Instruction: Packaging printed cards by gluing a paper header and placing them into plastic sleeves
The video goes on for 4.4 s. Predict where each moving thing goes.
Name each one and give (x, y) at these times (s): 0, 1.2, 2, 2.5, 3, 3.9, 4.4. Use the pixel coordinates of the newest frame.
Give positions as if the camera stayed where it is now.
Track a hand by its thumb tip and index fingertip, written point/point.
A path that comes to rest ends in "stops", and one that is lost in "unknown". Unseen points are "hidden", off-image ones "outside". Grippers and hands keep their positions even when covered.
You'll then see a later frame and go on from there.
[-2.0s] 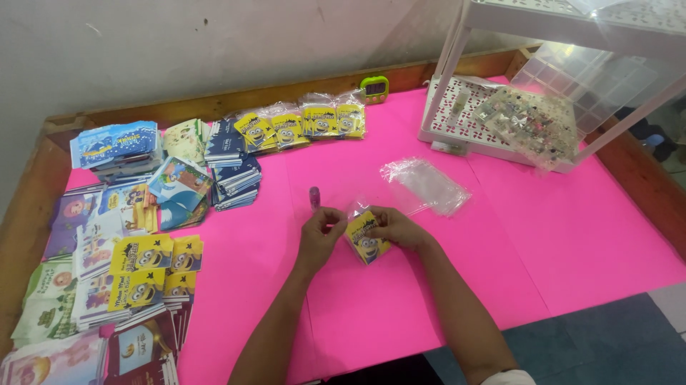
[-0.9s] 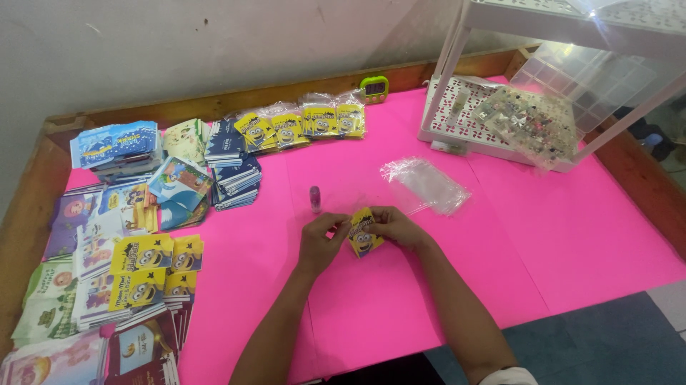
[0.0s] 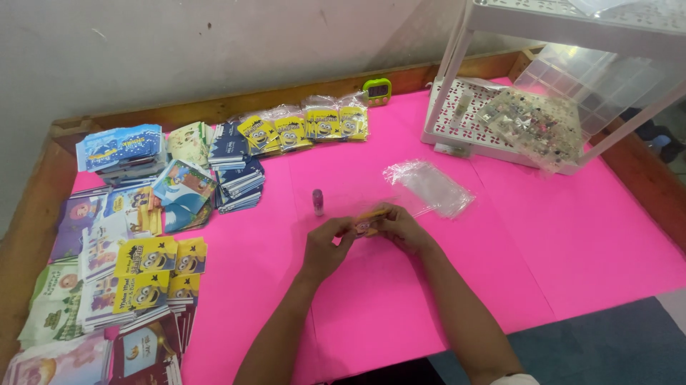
yellow Minion card in clear sleeve: (368, 224) (257, 133) (260, 130) stops
yellow Minion card with white back: (143, 274) (143, 274) (143, 274) (143, 274) (143, 274) (194, 258) (296, 236)
left hand: (355, 230)/(355, 223) (254, 135)/(228, 125) (253, 125)/(230, 108) (241, 123)/(239, 116) (225, 189)/(216, 180) (248, 245)/(216, 239) (275, 244)/(277, 243)

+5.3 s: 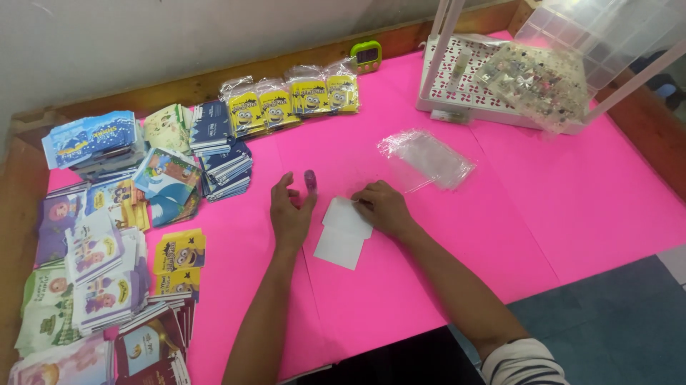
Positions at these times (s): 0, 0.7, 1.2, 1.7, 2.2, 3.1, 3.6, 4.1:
yellow Minion card with white back: (344, 232) (347, 229) (348, 232) (350, 233) (351, 232) (352, 244) (354, 247) (350, 242)
purple glue stick: (311, 183) (301, 189) (323, 194) (331, 194) (325, 214) (348, 205) (364, 199) (348, 193)
left hand: (314, 187)/(291, 176) (305, 194)/(297, 184) (330, 200)/(320, 179) (334, 200)/(332, 182) (330, 225)/(333, 209) (359, 207)/(353, 187) (367, 207)/(368, 184) (350, 201)/(350, 178)
right hand: (359, 204)/(355, 200) (361, 201)/(356, 196) (360, 203)/(355, 196) (359, 203)/(355, 204) (360, 205)/(353, 202) (369, 217)/(361, 172) (369, 221)/(361, 175) (369, 219)/(359, 180)

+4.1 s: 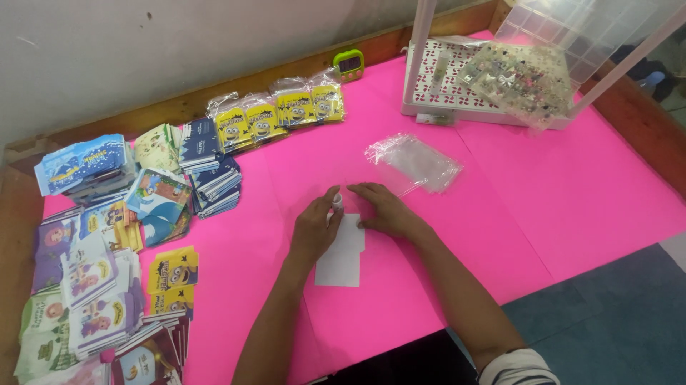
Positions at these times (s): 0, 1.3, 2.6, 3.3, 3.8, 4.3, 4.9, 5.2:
purple glue stick: (337, 202) (275, 191) (311, 191) stops
left hand: (339, 210)/(338, 187) (281, 196)/(253, 183) (316, 199)/(306, 184) (312, 217)/(315, 213) (322, 229)/(320, 206) (325, 236)/(330, 219) (327, 234)/(334, 211) (329, 233)/(337, 227)
right hand: (361, 226)/(348, 188) (359, 225)/(346, 201) (360, 218)/(344, 208) (356, 211)/(356, 208) (354, 212)/(354, 211) stops

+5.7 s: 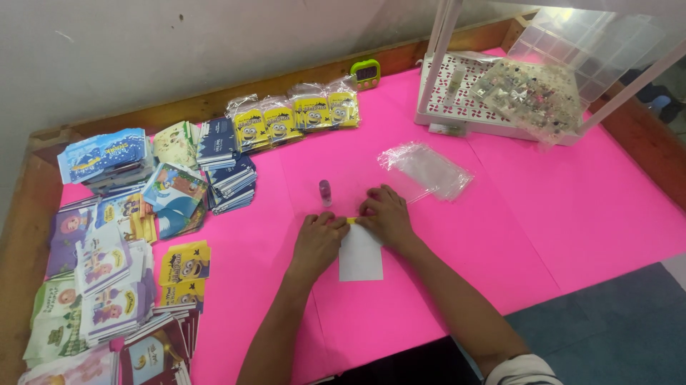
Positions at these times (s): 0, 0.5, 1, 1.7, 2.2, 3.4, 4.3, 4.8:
yellow Minion card with white back: (360, 249) (359, 249) (359, 250) (359, 245) (353, 237) (363, 237) (362, 230) (359, 221)
left hand: (337, 236)/(346, 229) (335, 234)/(348, 214) (335, 237)/(343, 201) (337, 235)/(350, 207) (336, 233)/(348, 208) (356, 241)/(361, 217) (349, 222)/(349, 203) (355, 233)/(349, 200)
right hand: (356, 219)/(362, 213) (363, 223)/(365, 217) (363, 225)/(367, 218) (373, 232)/(370, 230) (369, 249)/(370, 240) (373, 239)/(368, 222) (366, 217)/(362, 213) (369, 214)/(366, 189)

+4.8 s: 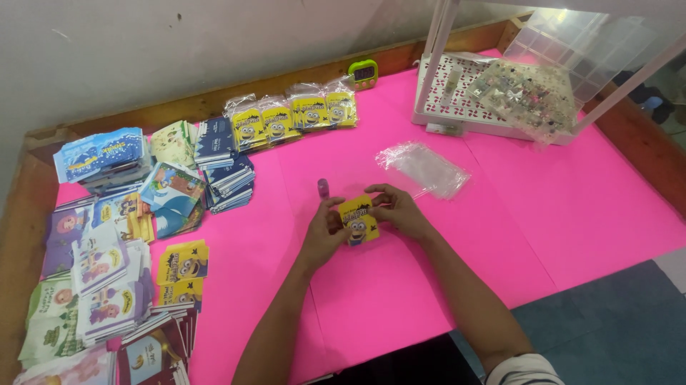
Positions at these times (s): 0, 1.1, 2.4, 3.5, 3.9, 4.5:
yellow Minion card with white back: (358, 220) (363, 233) (359, 230) (356, 229) (359, 233) (341, 204)
clear plastic sleeve: hidden (418, 170) (415, 172) (392, 234) (391, 237) (393, 242)
left hand: (354, 232)/(348, 200) (355, 235)/(362, 226) (348, 218)/(357, 223) (352, 222)/(354, 219) (359, 229)/(359, 230) (335, 216)/(335, 199)
right hand: (368, 213)/(365, 188) (424, 182)/(425, 179) (429, 173)/(440, 166) (381, 220)/(371, 215) (378, 227)/(369, 218) (377, 233)/(372, 218)

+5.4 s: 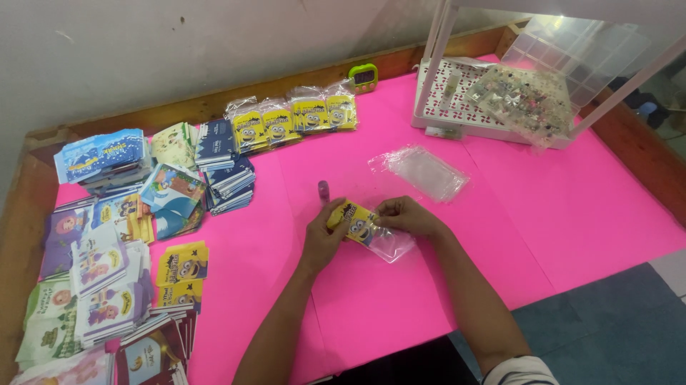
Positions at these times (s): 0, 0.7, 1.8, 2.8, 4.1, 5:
yellow Minion card with white back: (354, 222) (355, 211) (360, 223) (363, 235) (368, 242) (370, 246)
clear plastic sleeve: (386, 240) (377, 232) (366, 246) stops
left hand: (345, 225)/(345, 200) (340, 215)/(331, 192) (349, 229)/(345, 201) (353, 227)/(350, 212) (349, 219)/(353, 218) (359, 230)/(358, 218)
right hand: (373, 224)/(372, 218) (369, 217)/(368, 207) (361, 228)/(357, 192) (364, 242)/(355, 222) (365, 249)/(359, 241) (364, 243)/(356, 232)

